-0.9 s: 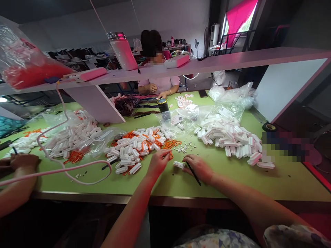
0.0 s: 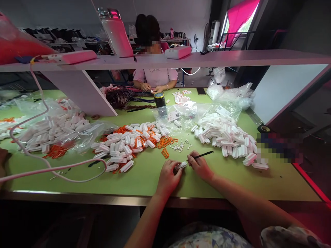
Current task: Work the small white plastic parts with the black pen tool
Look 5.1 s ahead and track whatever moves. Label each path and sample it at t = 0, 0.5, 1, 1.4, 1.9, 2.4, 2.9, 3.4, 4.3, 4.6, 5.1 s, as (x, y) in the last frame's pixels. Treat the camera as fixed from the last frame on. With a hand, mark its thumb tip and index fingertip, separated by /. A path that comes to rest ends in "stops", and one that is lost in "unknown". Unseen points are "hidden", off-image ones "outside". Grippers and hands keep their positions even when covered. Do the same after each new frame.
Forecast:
black pen tool: (202, 155) (201, 156) (196, 157) (197, 154) (201, 156) (198, 157) (189, 158) (196, 153) stops
right hand: (188, 156)/(190, 161) (187, 158)/(190, 165) (185, 160)/(188, 165) (185, 157)/(188, 163) (187, 158)/(189, 165) (185, 161)/(188, 166) (182, 161)/(184, 165) (185, 158)/(188, 163) stops

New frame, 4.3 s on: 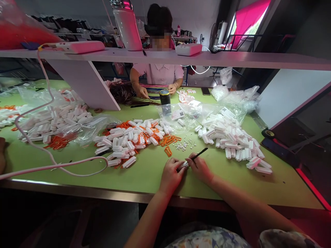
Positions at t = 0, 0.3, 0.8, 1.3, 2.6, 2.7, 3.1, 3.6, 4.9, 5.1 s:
black pen tool: (198, 154) (199, 154) (198, 153) (197, 154) (199, 152) (199, 152) (199, 153) (190, 158) (202, 151) (200, 152)

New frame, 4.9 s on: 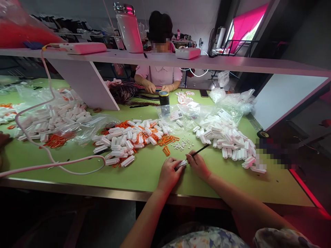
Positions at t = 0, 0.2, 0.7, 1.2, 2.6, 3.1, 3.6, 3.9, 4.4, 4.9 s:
black pen tool: (199, 151) (197, 151) (185, 159) (195, 151) (188, 155) (195, 151) (195, 150) (184, 159) (195, 151) (187, 159)
right hand: (187, 155)/(189, 161) (185, 156)/(188, 162) (179, 161)/(183, 165) (183, 156)/(186, 161) (180, 159)/(182, 163) (183, 156)/(185, 162) (183, 156)/(186, 162) (178, 161)/(182, 165) (182, 157)/(185, 162) (179, 161)/(182, 164)

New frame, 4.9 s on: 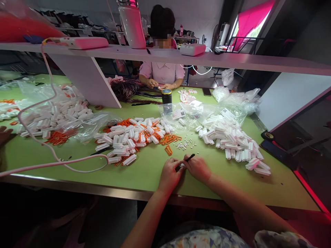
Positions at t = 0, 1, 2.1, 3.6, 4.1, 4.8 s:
black pen tool: (189, 158) (190, 155) (197, 153) (187, 158) (194, 153) (194, 154)
right hand: (181, 160)/(184, 164) (182, 160)/(184, 163) (186, 156)/(187, 161) (181, 160)/(182, 162) (184, 157)/(185, 160) (184, 157)/(184, 161)

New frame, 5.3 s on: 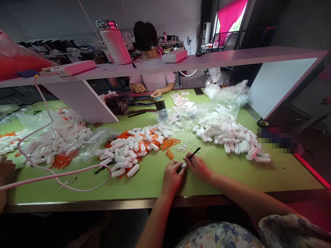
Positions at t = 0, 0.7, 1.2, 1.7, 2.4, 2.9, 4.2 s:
black pen tool: (193, 154) (195, 153) (192, 155) (194, 160) (215, 144) (207, 149) (201, 154)
small white plastic part: hidden hidden hidden hidden (155, 169) (182, 167) (184, 167)
left hand: (185, 167)/(186, 165) (185, 167)/(186, 164) (185, 166)/(186, 166) (179, 168)/(176, 159) (155, 171)/(155, 165) (184, 172)/(183, 162) (184, 169)/(185, 166)
right hand: (184, 158)/(185, 162) (185, 158)/(185, 162) (184, 160)/(185, 163) (184, 161)/(183, 165) (209, 136)/(207, 135) (195, 145)/(191, 144) (189, 158)/(192, 163)

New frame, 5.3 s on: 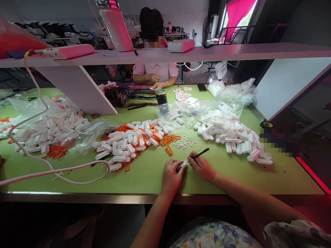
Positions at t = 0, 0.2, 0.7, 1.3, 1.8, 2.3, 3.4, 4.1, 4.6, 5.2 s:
black pen tool: (200, 154) (192, 156) (199, 153) (190, 159) (197, 154) (193, 158) (198, 153) (189, 162) (196, 157) (198, 155)
right hand: (189, 158)/(191, 162) (184, 160)/(187, 163) (187, 157)/(190, 162) (183, 161)/(186, 165) (187, 158)/(189, 163) (185, 160)/(187, 164) (188, 158)/(190, 162) (183, 163)/(185, 167) (185, 162)/(186, 165) (186, 160)/(187, 164)

